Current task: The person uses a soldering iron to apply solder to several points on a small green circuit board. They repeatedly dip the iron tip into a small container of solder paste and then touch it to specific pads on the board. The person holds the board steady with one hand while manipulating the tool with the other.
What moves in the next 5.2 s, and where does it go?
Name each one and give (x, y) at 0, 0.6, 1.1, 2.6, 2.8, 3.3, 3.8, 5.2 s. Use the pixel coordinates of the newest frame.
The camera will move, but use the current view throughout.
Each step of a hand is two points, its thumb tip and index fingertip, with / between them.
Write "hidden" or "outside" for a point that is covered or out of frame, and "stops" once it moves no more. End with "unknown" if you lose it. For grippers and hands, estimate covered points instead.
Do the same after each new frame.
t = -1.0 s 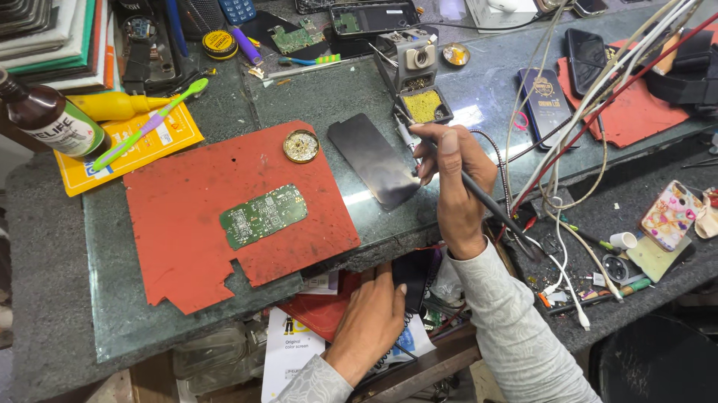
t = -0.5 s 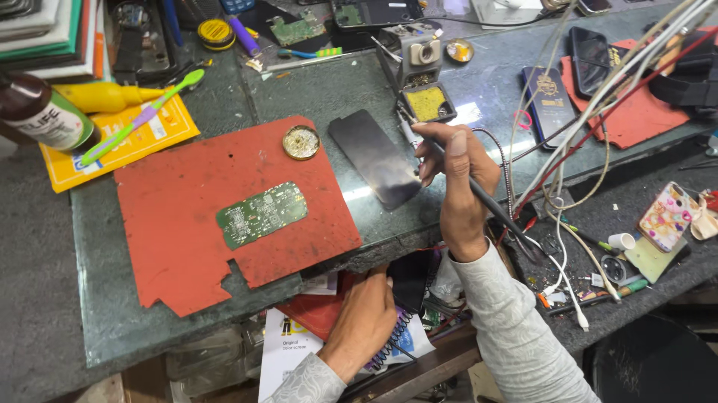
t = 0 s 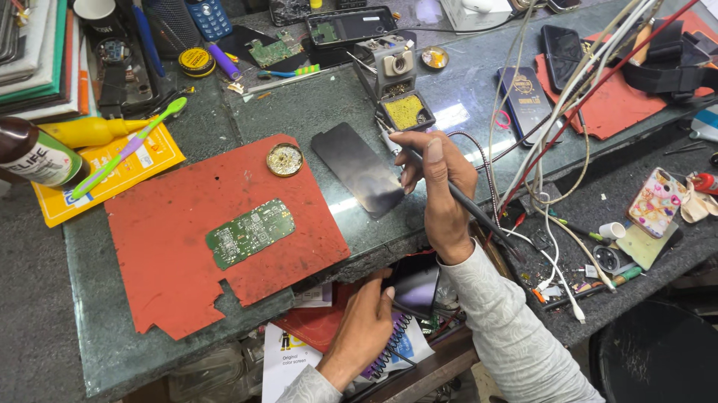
black-handled soldering iron: (433, 172) (430, 173) (428, 171) (430, 175) (432, 175) (431, 175) (438, 174) (422, 159)
purple spiral notebook: (379, 353) hidden hidden hidden (381, 350) (382, 354) (380, 355) (398, 293)
left hand: (391, 289)/(385, 265) (399, 301)/(389, 270) (404, 294)/(386, 274) (400, 296)/(392, 266) (406, 303)/(393, 260) (414, 309)/(401, 293) (403, 305)/(397, 292) (417, 313)/(397, 259)
right hand: (437, 144)/(397, 141) (437, 147)/(396, 141) (437, 147)/(395, 141) (443, 147)/(395, 145) (444, 148)/(395, 146) (446, 147)/(396, 145) (454, 145)/(401, 143) (450, 141)/(426, 140)

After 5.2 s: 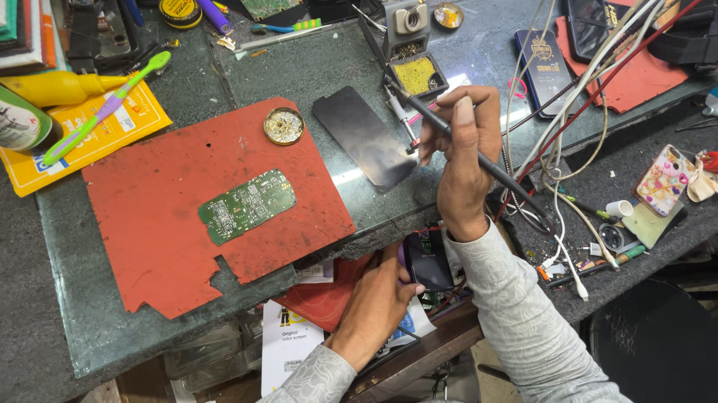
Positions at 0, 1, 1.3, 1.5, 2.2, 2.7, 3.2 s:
black-handled soldering iron: (440, 125) (449, 12) (436, 18) (438, 18) (409, 11) stops
small green circuit board: (247, 207) (247, 207) (247, 207) (247, 207) (248, 199) (250, 203) (268, 216)
purple spiral notebook: (399, 269) (398, 260) (397, 261) (398, 261) (356, 293) stops
left hand: (418, 289)/(399, 234) (413, 293)/(428, 277) (414, 297)/(427, 280) (422, 298)/(429, 282) (259, 227)/(221, 200) (251, 224)/(226, 184) (279, 248)/(227, 178)
right hand: (470, 106)/(441, 105) outside/(459, 11) (429, 9)/(433, 15) (429, 16)/(435, 17) (293, 201)/(281, 156) (298, 214)/(277, 153) (319, 200)/(291, 174)

